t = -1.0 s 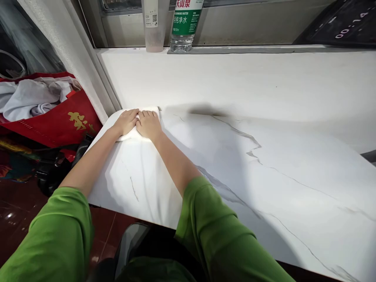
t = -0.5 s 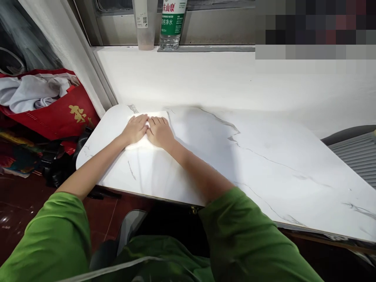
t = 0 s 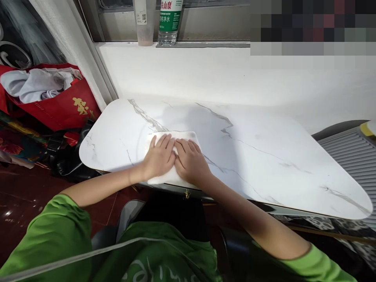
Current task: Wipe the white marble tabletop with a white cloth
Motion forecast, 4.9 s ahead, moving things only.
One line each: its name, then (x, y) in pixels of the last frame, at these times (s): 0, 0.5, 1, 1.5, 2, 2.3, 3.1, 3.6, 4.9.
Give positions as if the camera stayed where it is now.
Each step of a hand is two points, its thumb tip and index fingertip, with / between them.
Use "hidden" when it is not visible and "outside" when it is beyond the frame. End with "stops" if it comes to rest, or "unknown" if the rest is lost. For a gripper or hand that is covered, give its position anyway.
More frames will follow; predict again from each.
white folded cloth: (173, 158) (178, 128) (181, 121) (227, 164) (234, 126) (219, 120) (195, 160) (190, 112) (161, 133)
left hand: (171, 151)/(173, 139) (178, 122)/(181, 116) (181, 116)/(184, 109) (236, 159)/(234, 144) (239, 119)/(239, 113) (221, 114)/(221, 108) (196, 150)/(200, 139) (189, 105)/(193, 105) (159, 127)/(162, 119)
right hand: (175, 154)/(171, 143) (181, 125)/(177, 121) (185, 119)/(183, 111) (237, 162)/(228, 145) (241, 123)/(233, 116) (224, 117)/(219, 110) (198, 153)/(197, 141) (193, 109)/(189, 105) (162, 131)/(161, 122)

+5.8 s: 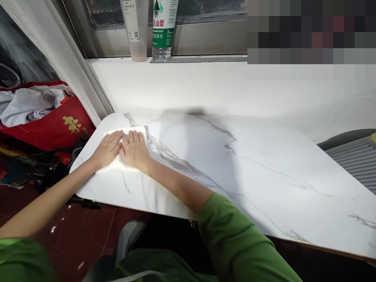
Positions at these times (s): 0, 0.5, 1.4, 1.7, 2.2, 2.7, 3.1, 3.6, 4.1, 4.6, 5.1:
white folded cloth: (123, 148) (101, 159) (151, 145) (168, 180) (167, 139) (177, 139) (216, 186) (268, 179) (240, 132) (230, 139) (223, 192)
left hand: (120, 143)/(125, 135) (98, 152)/(104, 143) (148, 139)/(150, 132) (168, 171)/(167, 157) (167, 132)/(169, 128) (176, 132)/(178, 127) (223, 182)/(222, 162) (278, 175)/(272, 159) (245, 125)/(245, 120) (235, 133)/(234, 126) (226, 185)/(230, 170)
right hand: (121, 148)/(125, 135) (98, 159)/(102, 144) (152, 144)/(149, 135) (170, 177)/(164, 162) (171, 135)/(166, 132) (180, 135)/(175, 128) (224, 188)/(217, 167) (278, 180)/(267, 161) (249, 130)/(241, 123) (238, 137)/(231, 128) (230, 191)/(226, 171)

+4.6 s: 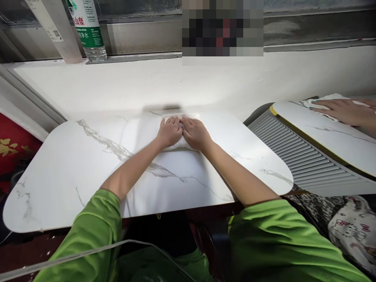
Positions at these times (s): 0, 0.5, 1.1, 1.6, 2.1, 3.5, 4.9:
white folded cloth: (179, 132) (175, 181) (158, 136) (153, 125) (144, 172) (122, 148) (90, 138)
left hand: (180, 126)/(180, 119) (175, 174)/(178, 159) (156, 130)/(159, 124) (151, 120)/(154, 115) (141, 166)/(145, 152) (116, 143)/(121, 134) (84, 132)/(90, 125)
right hand: (183, 129)/(179, 122) (179, 179)/(175, 162) (159, 133)/(156, 126) (154, 122)/(151, 117) (145, 170)/(142, 154) (119, 147)/(122, 135) (85, 135)/(89, 126)

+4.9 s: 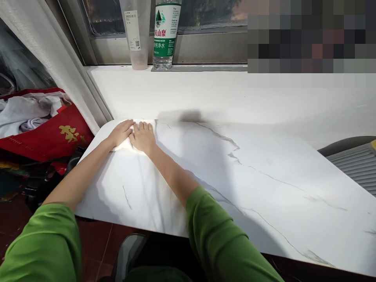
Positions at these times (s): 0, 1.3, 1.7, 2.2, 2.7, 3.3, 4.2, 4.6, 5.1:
white folded cloth: (133, 136) (139, 132) (146, 151) (162, 198) (176, 136) (192, 154) (285, 207) (255, 152) (230, 135)
left hand: (130, 129)/(135, 123) (134, 126)/(139, 122) (143, 147)/(145, 137) (160, 191)/(163, 170) (174, 131)/(175, 125) (194, 149)/(194, 139) (295, 203)/(283, 179) (265, 145)/(259, 135) (233, 129)/(232, 122)
right hand: (132, 133)/(136, 124) (138, 129)/(137, 123) (145, 151)/(144, 140) (161, 199)/(155, 175) (177, 135)/(170, 127) (195, 153)/(190, 141) (292, 197)/(276, 183) (268, 144)/(256, 138) (238, 129)/(229, 124)

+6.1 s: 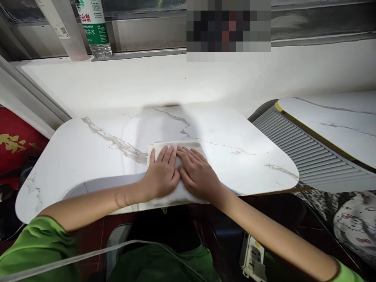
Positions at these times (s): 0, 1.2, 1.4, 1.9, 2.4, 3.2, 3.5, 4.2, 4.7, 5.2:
white folded cloth: (175, 172) (149, 142) (150, 161) (145, 185) (132, 127) (122, 152) (114, 192) (107, 143) (108, 128) (91, 156)
left hand: (176, 167)/(176, 150) (146, 139)/(148, 129) (148, 158)/(150, 144) (142, 177)/(143, 160) (128, 124)/(132, 117) (117, 150)/(120, 137) (109, 185)/(115, 164) (103, 140)/(107, 130) (103, 123)/(107, 116) (85, 151)/(90, 139)
right hand: (181, 165)/(173, 151) (151, 137)/(147, 129) (153, 156)/(149, 144) (145, 180)/(141, 162) (132, 124)/(130, 119) (120, 152)/(120, 139) (112, 193)/(113, 168) (105, 142)/(107, 129) (105, 124)/(108, 115) (87, 154)/(90, 139)

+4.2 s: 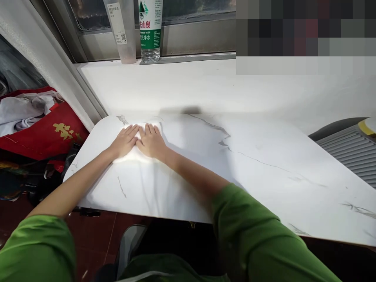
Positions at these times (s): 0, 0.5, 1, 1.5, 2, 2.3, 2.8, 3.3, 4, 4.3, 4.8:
white folded cloth: (139, 141) (140, 126) (123, 151) (90, 183) (104, 148) (118, 129) (123, 134) (131, 179) (152, 141) (156, 128) (160, 138)
left hand: (136, 137)/(140, 128) (137, 121)/(141, 114) (119, 146)/(124, 135) (85, 177)/(93, 160) (101, 143)/(105, 133) (115, 125)/(119, 118) (120, 130)/(124, 122) (128, 173)/(130, 157) (148, 137)/(151, 127) (152, 124)/(155, 116) (156, 135)/(158, 125)
right hand: (138, 140)/(141, 127) (139, 122)/(142, 114) (121, 149)/(125, 135) (85, 183)/(93, 161) (102, 145)/(106, 133) (115, 126)/(119, 118) (121, 132)/(124, 122) (130, 176)/(130, 157) (151, 139)/(151, 128) (155, 125)/(155, 117) (161, 136)/(159, 126)

